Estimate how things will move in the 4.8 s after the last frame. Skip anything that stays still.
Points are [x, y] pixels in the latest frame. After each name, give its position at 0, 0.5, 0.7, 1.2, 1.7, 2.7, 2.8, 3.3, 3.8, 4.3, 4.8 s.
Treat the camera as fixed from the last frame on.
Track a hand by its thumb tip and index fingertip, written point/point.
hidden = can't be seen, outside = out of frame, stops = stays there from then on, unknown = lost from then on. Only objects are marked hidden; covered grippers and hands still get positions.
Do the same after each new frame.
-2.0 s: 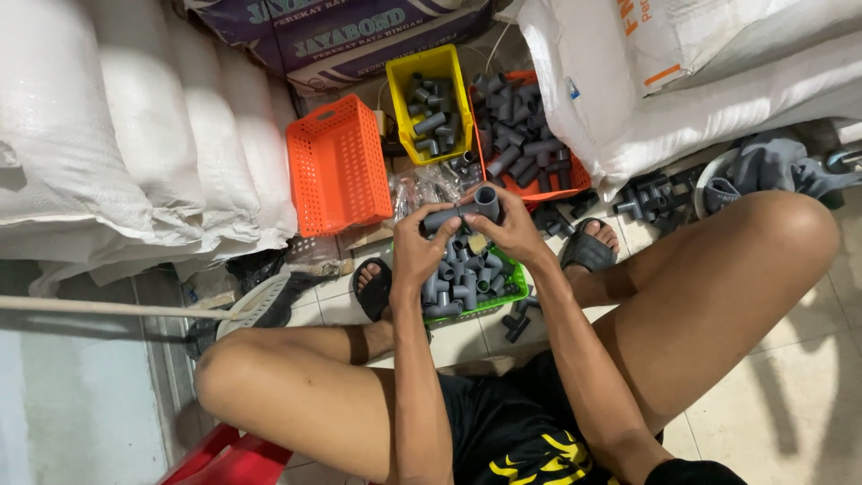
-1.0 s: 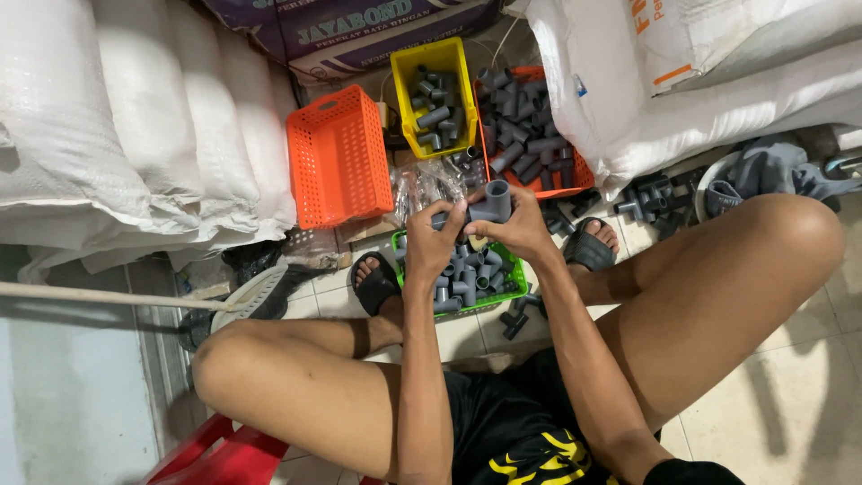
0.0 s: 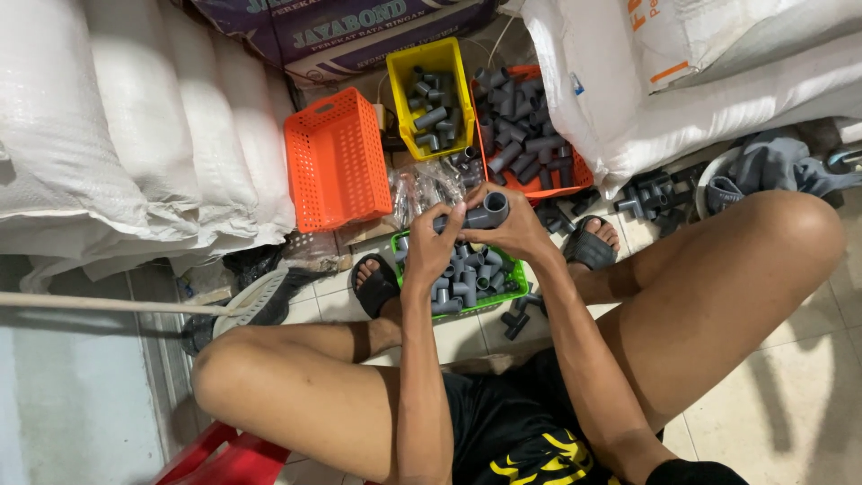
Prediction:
grey PVC tee fitting: [482, 214] [480, 215] [480, 214] [479, 210] [478, 196] [470, 178] [466, 178] [438, 185] [426, 201] [441, 195] [445, 206]
left hand: [459, 204]/[465, 224] [455, 204]/[461, 225] [455, 204]/[457, 225] [444, 199]/[452, 216] [438, 198]/[447, 192] [446, 213]/[443, 191] [445, 216]/[444, 184] [429, 204]/[441, 189] [437, 199]/[452, 194] [461, 209]/[475, 205] [451, 232]/[442, 206]
right hand: [457, 237]/[468, 210] [456, 240]/[465, 213] [456, 238]/[461, 211] [453, 238]/[459, 208] [462, 222]/[462, 186] [453, 181]/[466, 198] [452, 182]/[465, 197] [444, 198]/[447, 177] [439, 224]/[446, 206] [450, 208]/[451, 214] [447, 213]/[458, 217]

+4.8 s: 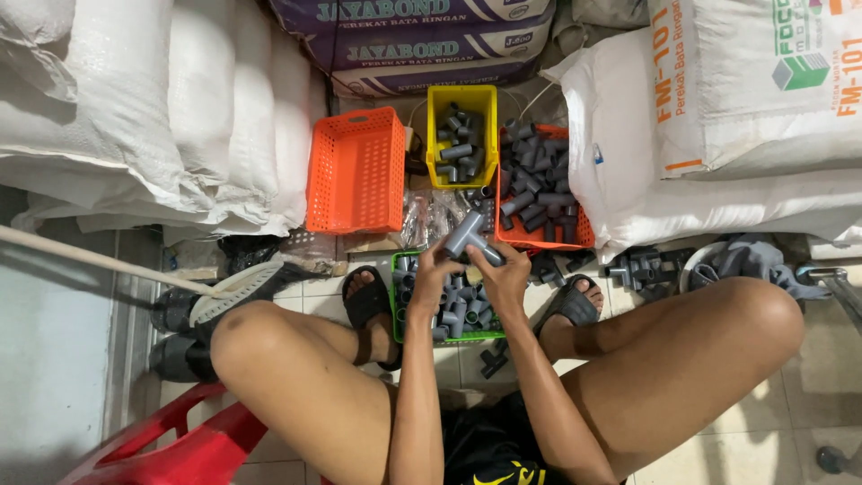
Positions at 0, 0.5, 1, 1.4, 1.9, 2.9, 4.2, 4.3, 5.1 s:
grey PVC tee fitting: [467, 238] [437, 242] [442, 244] [444, 246] [446, 254] [426, 268] [439, 263] [437, 261] [421, 266]
paintbrush with red-tipped cream handle: [503, 289] [503, 289] [503, 289] [503, 289] [503, 289] [503, 289] [503, 289] [503, 289] [507, 254]
left hand: [468, 265]/[462, 238] [437, 233]/[433, 236] [448, 238]/[448, 252] [453, 239]/[454, 258] [456, 248]/[456, 265] [440, 269]/[418, 276] [452, 260]/[437, 258] [448, 255]/[443, 255] [456, 262]/[466, 261]
right hand: [469, 246]/[477, 252] [456, 260]/[461, 248] [460, 256]/[464, 255] [468, 251]/[469, 274] [470, 255]/[466, 263] [479, 282]/[479, 265] [480, 302]/[489, 280] [478, 304]/[486, 282] [496, 258]/[502, 260]

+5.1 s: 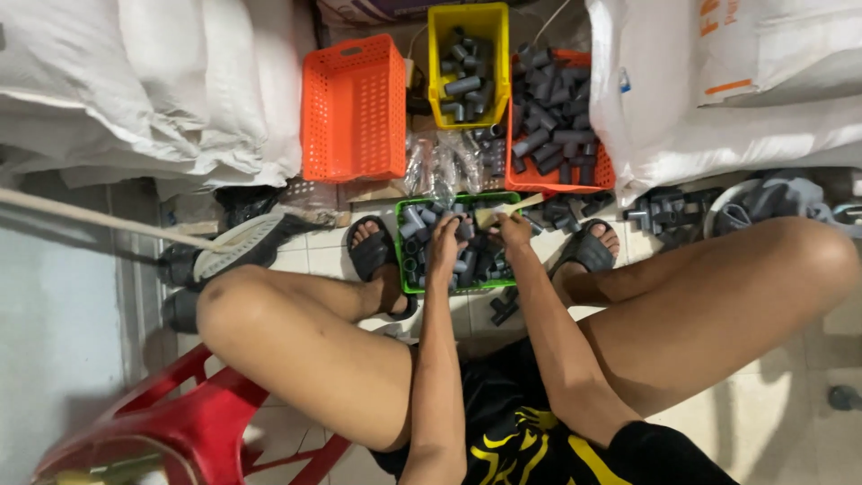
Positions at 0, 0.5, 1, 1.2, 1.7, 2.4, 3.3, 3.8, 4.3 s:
grey PVC tee fitting: [462, 229] [448, 226] [448, 214] [442, 216] [460, 215] [462, 219] [467, 215] [461, 224] [462, 220]
paintbrush with red-tipped cream handle: [508, 209] [487, 205] [486, 209] [476, 205] [501, 196] [509, 189] [501, 193] stops
left hand: [454, 217]/[465, 216] [450, 219]/[449, 205] [451, 222]/[453, 187] [446, 214]/[449, 192] [465, 230]/[458, 180] [458, 216]/[458, 227] [465, 211]/[473, 208] [453, 211]/[459, 204] [459, 208]/[460, 194]
right hand: [498, 212]/[504, 213] [472, 209]/[479, 212] [472, 207]/[474, 205] [464, 207]/[472, 203] [487, 207]/[496, 205] [473, 214]/[487, 212] [470, 200]/[482, 188] [468, 219]/[474, 202] [467, 212]/[476, 196]

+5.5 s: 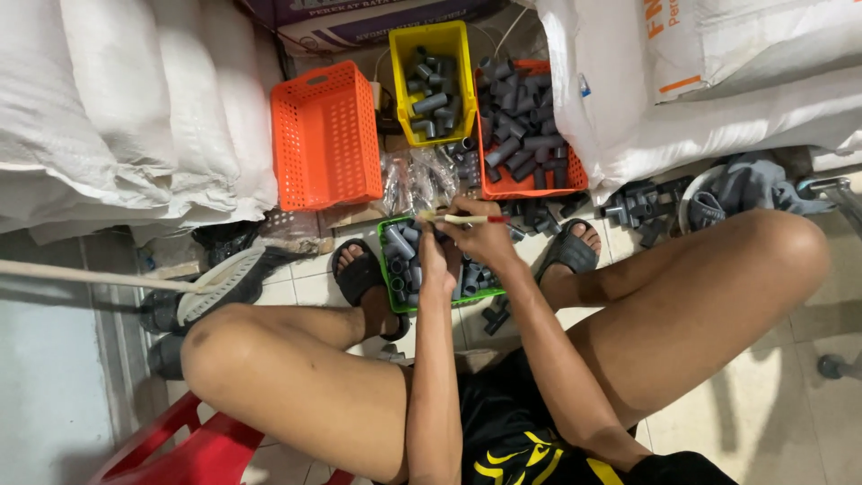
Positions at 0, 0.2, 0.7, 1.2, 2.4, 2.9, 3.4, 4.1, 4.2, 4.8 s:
grey PVC tee fitting: [439, 233] [433, 225] [427, 232] [435, 234] [430, 225] [439, 229] [434, 234] [408, 246] [406, 245] hidden
grey PVC tee fitting: [502, 152] [502, 152] [502, 152] [502, 152] [502, 152] [502, 152] [502, 152] [502, 152] [498, 154] [502, 175]
paintbrush with red-tipped cream handle: [462, 218] [478, 208] [460, 226] [459, 219] [485, 204] [482, 202] [490, 212] [491, 165] [486, 162] [516, 163]
left hand: [422, 215]/[441, 210] [422, 205]/[443, 211] [416, 212]/[430, 216] [421, 211]/[432, 216] [442, 223]/[430, 196] [442, 230]/[439, 218] [433, 238]/[438, 213] [432, 251]/[425, 252] [433, 251]/[425, 251] [443, 228]/[438, 226]
right hand: [440, 228]/[447, 221] [458, 228]/[464, 219] [451, 244]/[445, 234] [432, 227]/[430, 218] [451, 207]/[456, 190] [453, 215]/[459, 200] [461, 216]/[457, 210] [492, 184]/[491, 166] [492, 180]/[484, 152] [516, 187]/[499, 167]

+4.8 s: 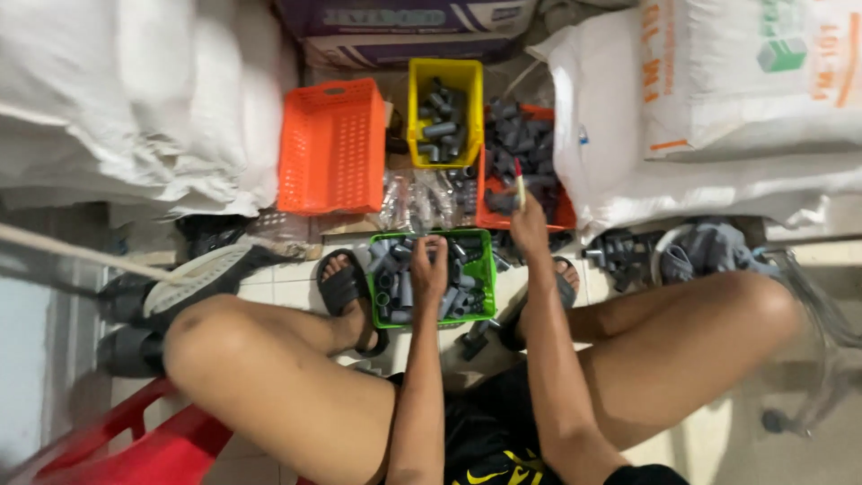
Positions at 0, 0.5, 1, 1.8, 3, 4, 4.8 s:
grey PVC tee fitting: [504, 202] [451, 245] [437, 251] [434, 253] [432, 236] stops
paintbrush with red-tipped cream handle: [521, 191] [500, 222] [476, 229] [481, 231] [479, 240] [470, 236] [479, 246]
left hand: [445, 242]/[439, 240] [433, 229]/[427, 228] [419, 221]/[435, 222] [423, 226]/[429, 229] [427, 217]/[431, 220] [401, 224]/[420, 222] [410, 218]/[431, 214]
right hand: [519, 214]/[505, 192] [490, 216]/[473, 213] [452, 232]/[456, 222] [459, 236]/[460, 225] [459, 236]/[460, 233] [453, 230]/[456, 225] [457, 243]/[463, 234]

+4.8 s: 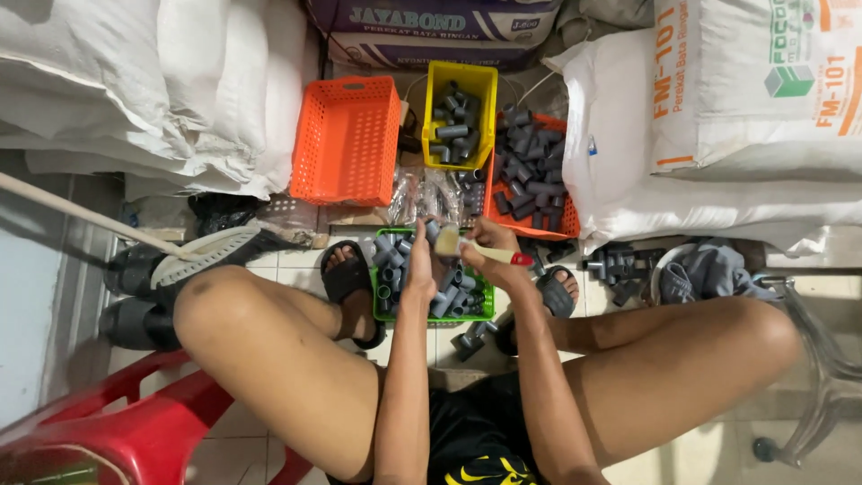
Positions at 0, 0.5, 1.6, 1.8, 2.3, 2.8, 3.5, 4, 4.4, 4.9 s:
paintbrush with red-tipped cream handle: [482, 251] [469, 253] [491, 243] [496, 245] [490, 241] [483, 246] [482, 241] [490, 240] stops
left hand: [416, 217]/[437, 215] [419, 226]/[440, 219] [399, 216]/[424, 219] [402, 213]/[430, 200] [399, 214]/[439, 205] [413, 214]/[425, 219] [414, 210]/[426, 224] [412, 206]/[435, 229] [426, 223]/[440, 242] [394, 215]/[429, 217]
right hand: [461, 245]/[468, 237] [447, 246]/[453, 236] [472, 234]/[475, 229] [470, 232]/[471, 231] [470, 226]/[473, 218] [457, 236]/[463, 225] [460, 231]/[459, 222] [468, 228]/[468, 219] [478, 231]/[476, 221] [468, 234]/[466, 230]

